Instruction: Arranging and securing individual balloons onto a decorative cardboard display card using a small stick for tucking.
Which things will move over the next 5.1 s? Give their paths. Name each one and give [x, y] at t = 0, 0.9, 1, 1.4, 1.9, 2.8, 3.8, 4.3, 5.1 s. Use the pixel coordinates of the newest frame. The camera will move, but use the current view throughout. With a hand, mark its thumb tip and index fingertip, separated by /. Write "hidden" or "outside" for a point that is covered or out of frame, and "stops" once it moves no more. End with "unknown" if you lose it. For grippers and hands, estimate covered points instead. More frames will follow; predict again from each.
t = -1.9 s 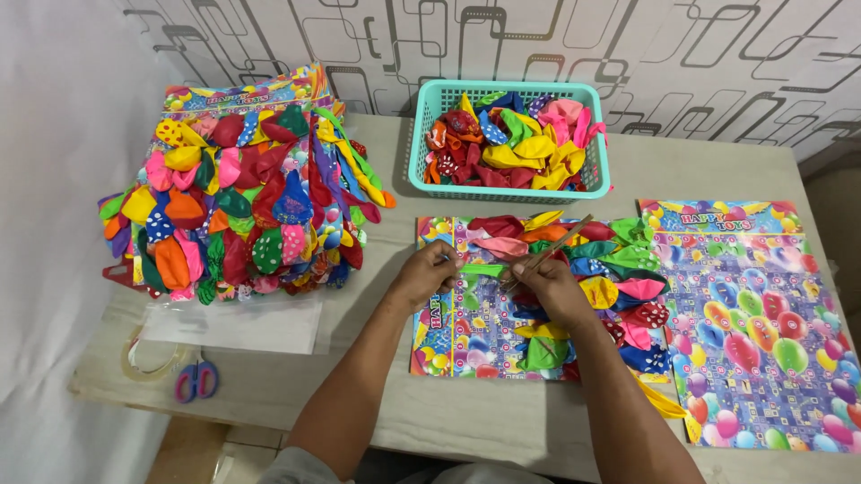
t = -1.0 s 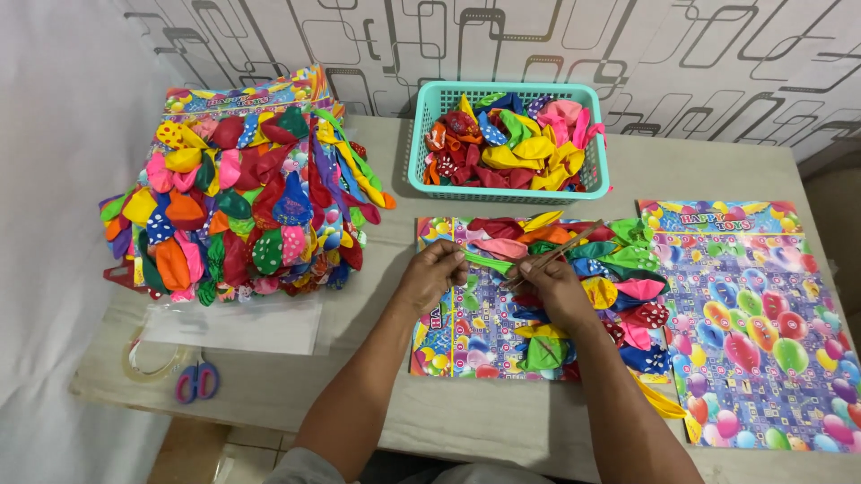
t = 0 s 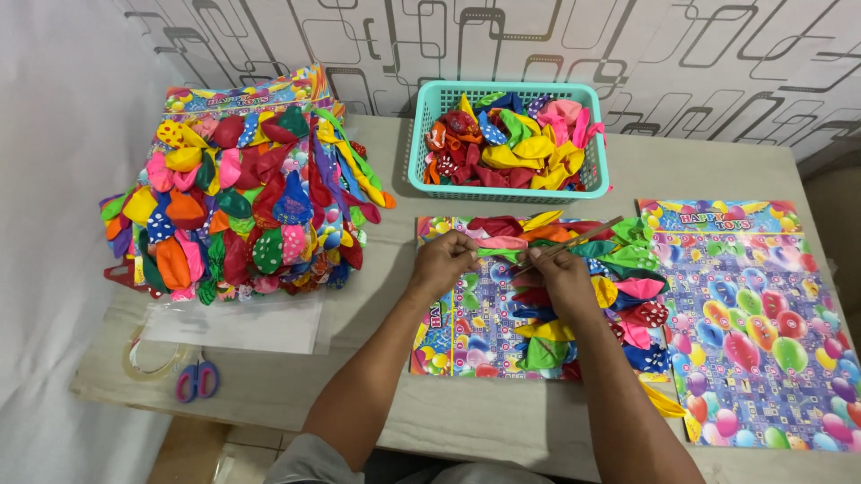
thin wooden stick: [566, 245] [555, 246] [555, 244] [549, 246] [548, 247] [531, 239] [556, 242] [578, 239] [567, 243]
light green dotted balloon: [503, 254] [512, 242] [511, 242] [511, 242] [512, 239] [506, 237] [498, 239] stops
left hand: [473, 255]/[476, 247] [484, 255]/[490, 248] [483, 257]/[490, 250] [484, 259]/[488, 252] [487, 263]/[486, 253] [444, 248]/[435, 231] [435, 245]/[421, 216] [475, 278]/[480, 256] [524, 184]/[503, 172]
right hand: [526, 244]/[525, 268] [514, 245]/[501, 246] [513, 241]/[501, 245] [505, 245]/[497, 255] [505, 246]/[497, 257] [485, 244]/[481, 254] [511, 238]/[504, 247] [534, 234]/[523, 240] [517, 237]/[511, 254]

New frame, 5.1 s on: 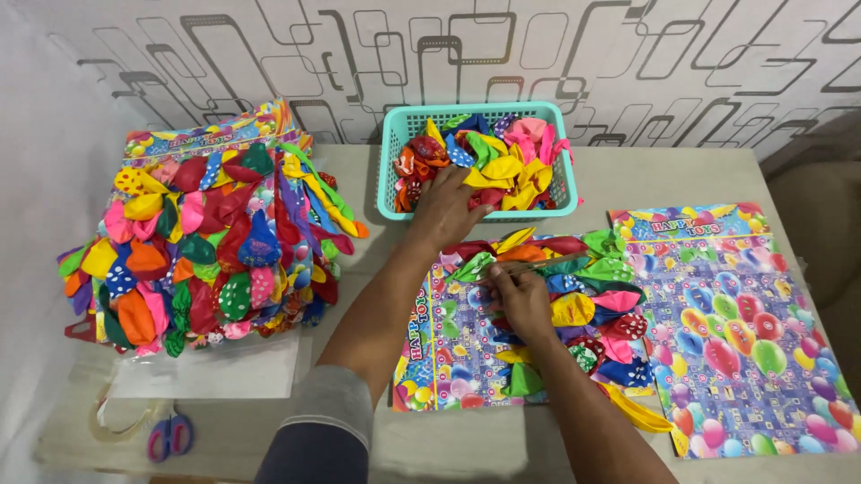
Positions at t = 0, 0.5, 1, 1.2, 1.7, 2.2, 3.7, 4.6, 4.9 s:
thin wooden stick: [538, 265] [538, 265] [504, 269] [508, 266] [525, 259] [531, 259] [509, 272] [527, 263] [525, 266]
yellow balloon: [483, 179] [472, 244] [451, 293] [455, 307] [478, 308] [483, 302] [463, 295] [468, 300] [468, 300]
left hand: [492, 207]/[472, 195] [449, 244]/[440, 235] [443, 293]/[452, 287] [430, 298]/[436, 270] [444, 297]/[446, 294] [437, 288]/[441, 282] [454, 293]/[450, 278] [453, 316]/[452, 296] [451, 293]/[456, 286]
right hand: [489, 262]/[484, 279] [481, 260]/[479, 284] [466, 291]/[463, 298] [470, 290]/[470, 300] [493, 287]/[491, 297] [493, 282]/[493, 292] [463, 279]/[463, 283] [482, 267]/[480, 274] [481, 271]/[478, 275]

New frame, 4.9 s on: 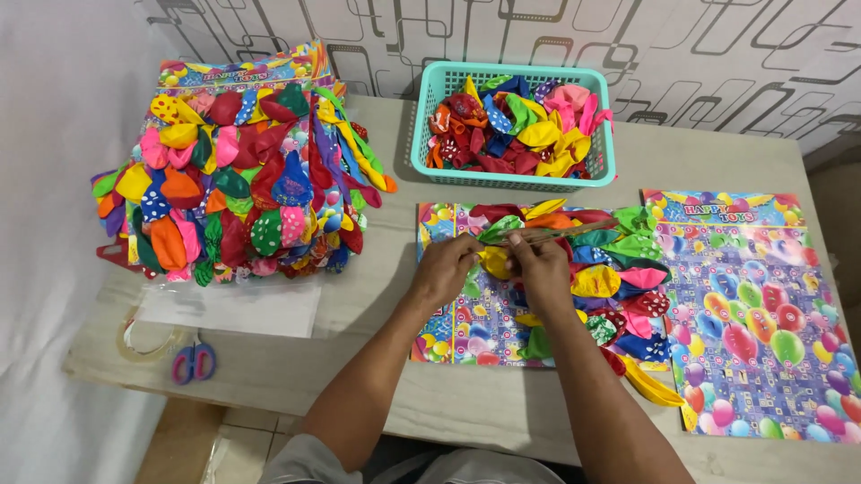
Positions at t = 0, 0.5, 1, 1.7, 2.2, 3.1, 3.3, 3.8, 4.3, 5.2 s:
thin wooden stick: [558, 234] [548, 240] [553, 243] [552, 243] [555, 238] [531, 239] [527, 246] [530, 251] [541, 254] [548, 236]
left hand: [477, 256]/[483, 249] [477, 254]/[479, 247] [482, 253]/[479, 247] [477, 248]/[477, 244] [435, 233]/[427, 234] [453, 257]/[436, 225] [453, 258]/[448, 229] [445, 259]/[442, 236] [445, 259]/[442, 234] [446, 246]/[436, 221]
right hand: [513, 235]/[508, 239] [500, 238]/[495, 241] [504, 238]/[497, 239] [500, 248]/[496, 243] [514, 237]/[508, 243] [485, 250]/[485, 251] [476, 251]/[480, 262] [481, 252]/[480, 245] [494, 253]/[491, 252] [502, 245]/[513, 263]

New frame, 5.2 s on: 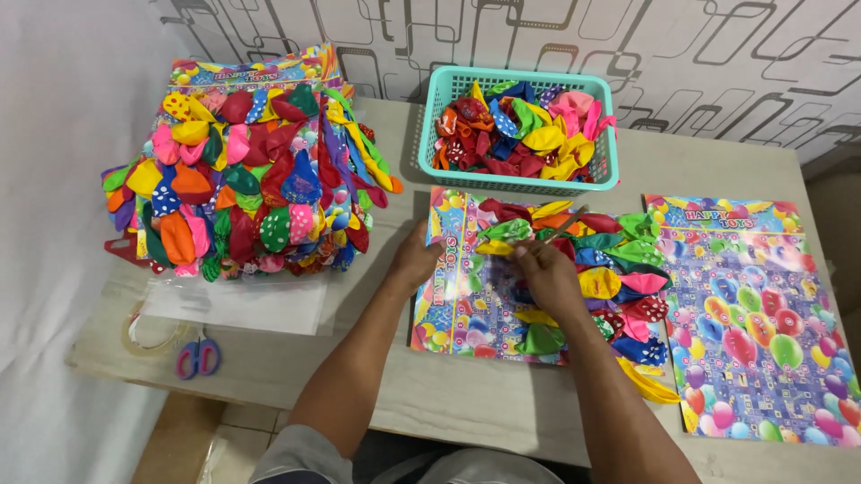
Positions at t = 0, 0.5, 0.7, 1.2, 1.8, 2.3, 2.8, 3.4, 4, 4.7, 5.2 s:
thin wooden stick: [552, 235] [571, 236] [591, 234] [584, 223] [605, 225] [602, 230] [595, 233] [602, 229] [543, 253] stops
dark blue balloon: hidden hidden hidden hidden hidden hidden [491, 155] [489, 216] [489, 267] [483, 253] [492, 249]
left hand: [451, 244]/[440, 219] [448, 241]/[439, 217] [444, 240]/[434, 203] [488, 260]/[500, 243] [486, 260]/[484, 234] [480, 225]/[469, 205] [522, 165]/[500, 151] [476, 215]/[479, 206] [467, 254]/[477, 253] [484, 250]/[485, 247] [470, 242]/[480, 234]
right hand: [507, 244]/[517, 262] [531, 245]/[528, 250] [559, 230]/[543, 233] [545, 224]/[529, 221] [569, 216]/[548, 220] [570, 224]/[550, 224] [565, 226]/[543, 230] [562, 217]/[545, 238] [518, 257]/[503, 257] [519, 253]/[491, 251] [516, 263]/[505, 284]

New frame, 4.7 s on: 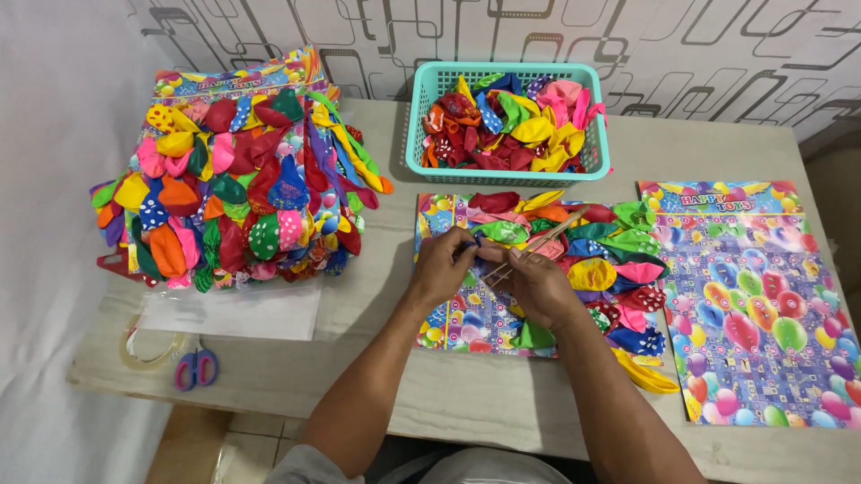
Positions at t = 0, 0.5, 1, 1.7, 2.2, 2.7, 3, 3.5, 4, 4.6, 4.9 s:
thin wooden stick: [535, 246] [539, 245] [567, 235] [591, 227] [603, 229] [624, 229] [566, 236] [549, 239] [548, 241] [534, 239] [527, 241]
dark blue balloon: [475, 250] [484, 246] [489, 246] [498, 249] [511, 252] [520, 255] [504, 252] [496, 256] [496, 258] [491, 260] [484, 261]
left hand: [477, 247]/[477, 244] [461, 240]/[471, 231] [442, 236]/[452, 228] [453, 242]/[458, 236] [464, 250]/[468, 241] [475, 250]/[480, 245] [481, 255]/[487, 250] [483, 256]/[492, 249] [481, 262]/[487, 252] [427, 233]/[411, 220] [439, 248]/[423, 226]
right hand: [511, 248]/[483, 248] [507, 259]/[498, 281] [539, 243]/[519, 248] [551, 237]/[537, 269] [571, 237]/[551, 245] [573, 211]/[561, 254] [526, 236]/[511, 241] [502, 243]/[493, 252] [503, 247]/[500, 250] [485, 249]/[483, 255] [480, 250]/[478, 255]

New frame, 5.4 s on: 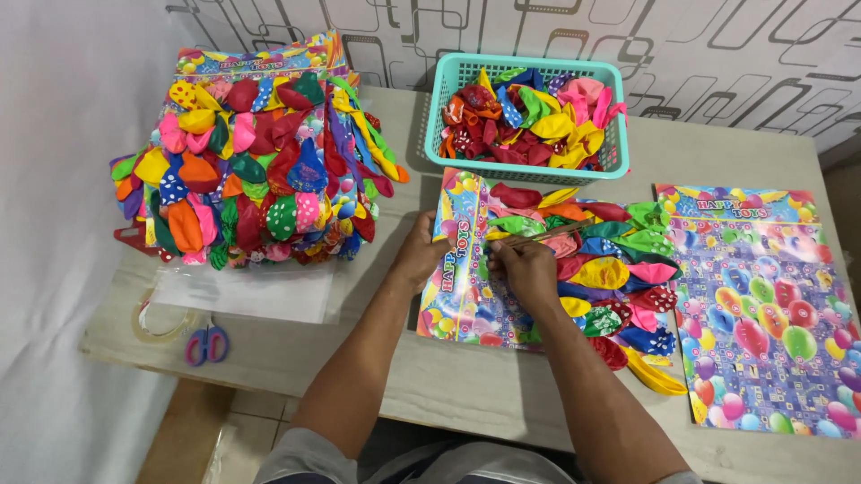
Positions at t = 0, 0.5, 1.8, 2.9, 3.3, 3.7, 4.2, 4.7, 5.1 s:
thin wooden stick: [541, 238] [538, 245] [556, 234] [595, 234] [587, 238] [575, 232] [568, 232] [575, 232] [593, 230]
dark blue balloon: [498, 255] [497, 255] [509, 247] [521, 234] [521, 234] [521, 234] [521, 234] [521, 234] hidden
red balloon: hidden hidden hidden [492, 152] [504, 151] [501, 230] [504, 248] [519, 248] [524, 241]
left hand: [457, 242]/[445, 215] [456, 245]/[450, 221] [454, 243]/[450, 228] [511, 170]/[501, 146] [496, 156]/[494, 145] [478, 225]/[479, 220] [498, 246]/[498, 234] [510, 269]/[515, 225] [490, 254]/[495, 249]
right hand: [489, 245]/[487, 250] [491, 245]/[489, 247] [526, 233]/[522, 244] [569, 226]/[561, 234] [571, 226]/[564, 234] [545, 234]/[542, 240] [541, 232]/[536, 239] [550, 235]/[545, 241] [570, 230]/[562, 236]

